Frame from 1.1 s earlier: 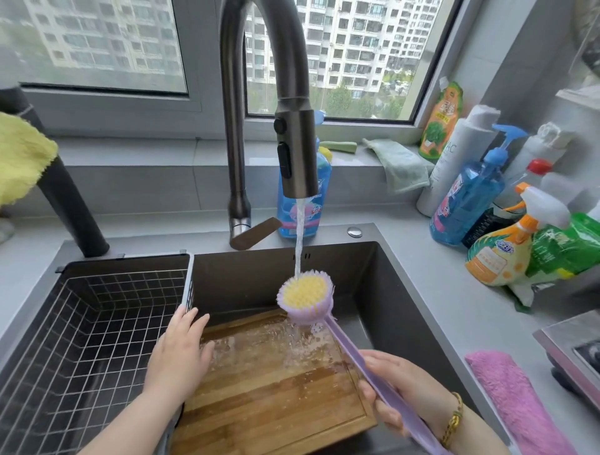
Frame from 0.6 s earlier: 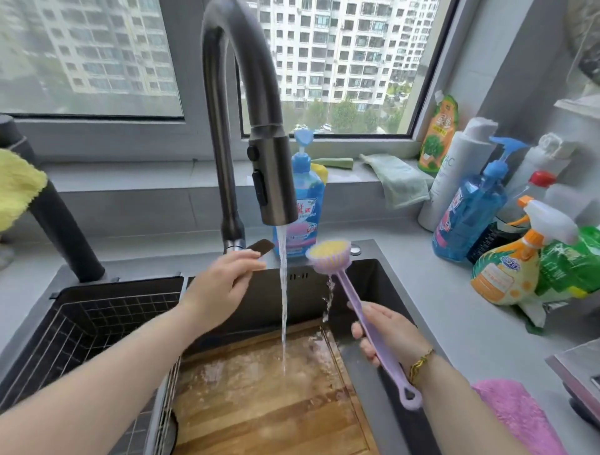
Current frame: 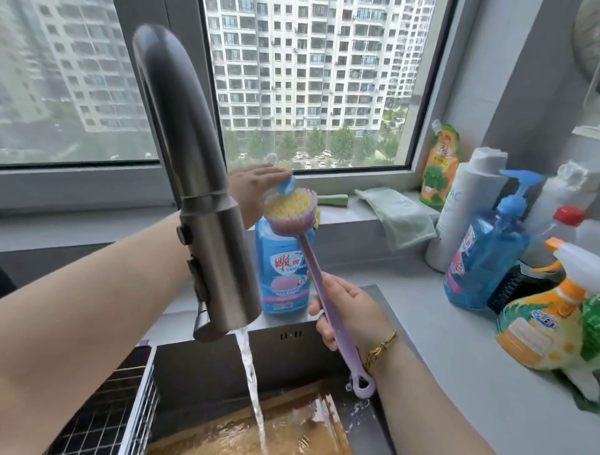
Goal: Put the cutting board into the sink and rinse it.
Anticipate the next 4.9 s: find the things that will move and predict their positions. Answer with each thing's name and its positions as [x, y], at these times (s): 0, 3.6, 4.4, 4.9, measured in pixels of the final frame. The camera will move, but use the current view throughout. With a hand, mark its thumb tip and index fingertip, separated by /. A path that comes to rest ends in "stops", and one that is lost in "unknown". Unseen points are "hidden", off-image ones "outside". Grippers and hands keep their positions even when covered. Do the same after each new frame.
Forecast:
wooden cutting board: [258, 430] outside outside outside
purple dish brush: [319, 281] [384, 449] [400, 447] outside
left hand: [289, 186]/[291, 163] outside outside outside/[224, 445]
right hand: [320, 273]/[302, 275] [358, 446]/outside [369, 434]/outside outside/[392, 452]

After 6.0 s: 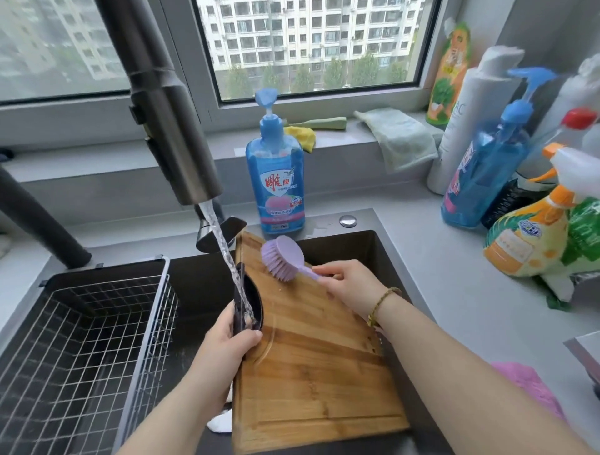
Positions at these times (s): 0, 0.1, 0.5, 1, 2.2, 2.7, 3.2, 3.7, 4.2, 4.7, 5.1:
wooden cutting board: [314, 355] [314, 357] [309, 365] [300, 360] [300, 363] [301, 356] [296, 356] [287, 363] [286, 359] [282, 360] [267, 364]
purple dish brush: [319, 279] [323, 282] [349, 364] [381, 417] [350, 369] [355, 326] [350, 313] [337, 356] [371, 412] [390, 424] [363, 371]
left hand: [261, 333]/[270, 303] [262, 332]/[270, 303] [260, 328]/[269, 308] [251, 326]/[256, 306] [241, 311]/[250, 312] [239, 311]/[247, 318] [238, 320]/[246, 324] [225, 319]/[235, 323] [225, 317]/[232, 320] [221, 317]/[227, 323] [199, 322]/[206, 329]
right hand: [316, 274]/[308, 266] [317, 277]/[310, 268] [344, 357]/[331, 344] [369, 402]/[354, 400] [344, 357]/[336, 362] [343, 314]/[335, 319] [335, 298]/[331, 309] [333, 345]/[323, 347] [357, 388]/[356, 384] [379, 408]/[377, 399] [356, 357]/[353, 354]

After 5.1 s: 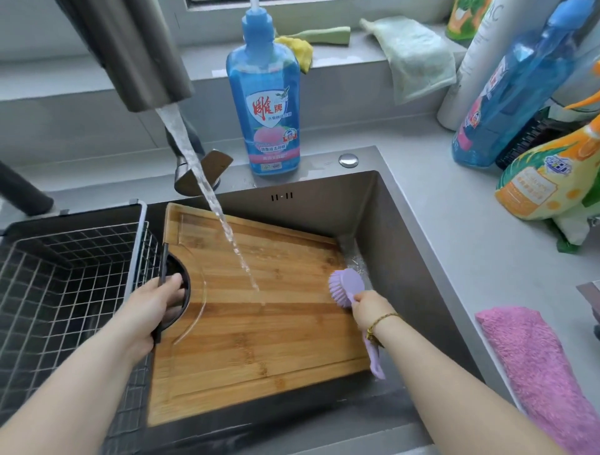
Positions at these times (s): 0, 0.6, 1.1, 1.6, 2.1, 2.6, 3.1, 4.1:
wooden cutting board: [262, 311] [270, 316] [275, 319] [275, 316] [283, 319] [266, 358] [273, 327] [325, 285]
purple dish brush: [360, 314] [344, 282] [298, 274] [311, 277] [372, 265] [445, 281] [441, 291] [414, 324]
left hand: [185, 272]/[194, 279] [193, 275]/[207, 286] [207, 281]/[216, 290] [221, 287]/[218, 287] [216, 271]/[225, 277] [218, 279]/[199, 305] [255, 278]/[219, 316] [283, 253]/[286, 210]
right hand: [354, 302]/[350, 299] [337, 267]/[331, 274] [286, 258]/[280, 259] [299, 262]/[292, 257] [364, 247]/[351, 254] [425, 262]/[420, 245] [404, 290]/[412, 240] [371, 326]/[405, 314]

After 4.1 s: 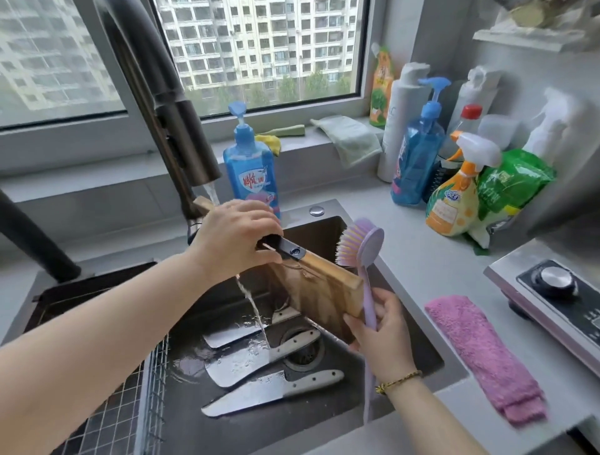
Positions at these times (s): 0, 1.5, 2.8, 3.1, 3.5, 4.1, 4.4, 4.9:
wooden cutting board: [305, 286] [274, 328] [298, 335] [302, 332] [295, 337] [286, 343] [283, 340] [280, 340]
purple dish brush: [368, 305] [355, 318] [314, 293] [310, 294] [311, 310] [327, 383] [342, 382] [342, 352]
left hand: [274, 268]/[272, 238] [215, 310]/[222, 302] [252, 306]/[256, 294] [253, 307]/[256, 300] [243, 313]/[248, 304] [231, 325]/[237, 316] [231, 323]/[239, 313] [233, 322]/[243, 308]
right hand: [342, 315]/[360, 298] [341, 317]/[340, 303] [302, 285]/[290, 279] [293, 284]/[281, 277] [296, 299]/[291, 293] [312, 364]/[301, 363] [323, 361]/[320, 365] [325, 327]/[324, 332]

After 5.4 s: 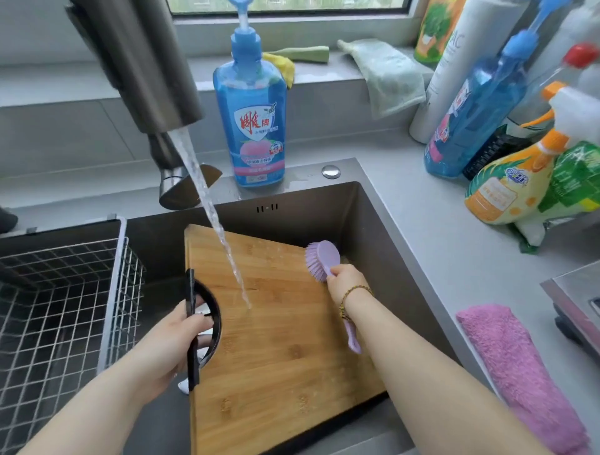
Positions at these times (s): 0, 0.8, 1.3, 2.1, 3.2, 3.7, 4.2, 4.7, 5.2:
wooden cutting board: [279, 340] [272, 343] [273, 338] [281, 340] [279, 343] [292, 338] [294, 340] [273, 340] [237, 347]
purple dish brush: [337, 291] [358, 358] [348, 399] [314, 438] [348, 367] [422, 254] [440, 240] [446, 249] [446, 249]
left hand: [217, 318]/[229, 297] [212, 315]/[222, 291] [213, 313]/[226, 293] [213, 308]/[222, 300] [228, 305]/[231, 295] [229, 307]/[233, 299] [231, 300]/[229, 299] [210, 302]/[211, 296] [161, 304]/[162, 291]
right hand: [330, 274]/[324, 287] [342, 335]/[340, 355] [331, 362]/[327, 367] [292, 399]/[286, 392] [325, 370]/[334, 354] [419, 251]/[415, 263] [442, 234]/[431, 245] [424, 247]/[412, 240] [217, 322]/[238, 277]

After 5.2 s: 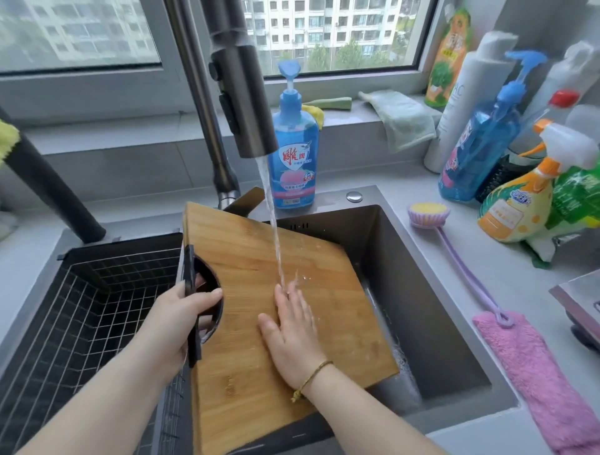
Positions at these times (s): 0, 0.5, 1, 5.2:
wooden cutting board: [281, 324] [295, 329] [284, 347] [219, 327]
left hand: [226, 286]/[228, 275] [252, 293]/[254, 278] [214, 338]/[213, 320] [98, 304]/[115, 276]
right hand: [264, 308]/[279, 276] [275, 252]/[282, 240] [289, 282]/[297, 270] [338, 282]/[332, 275]

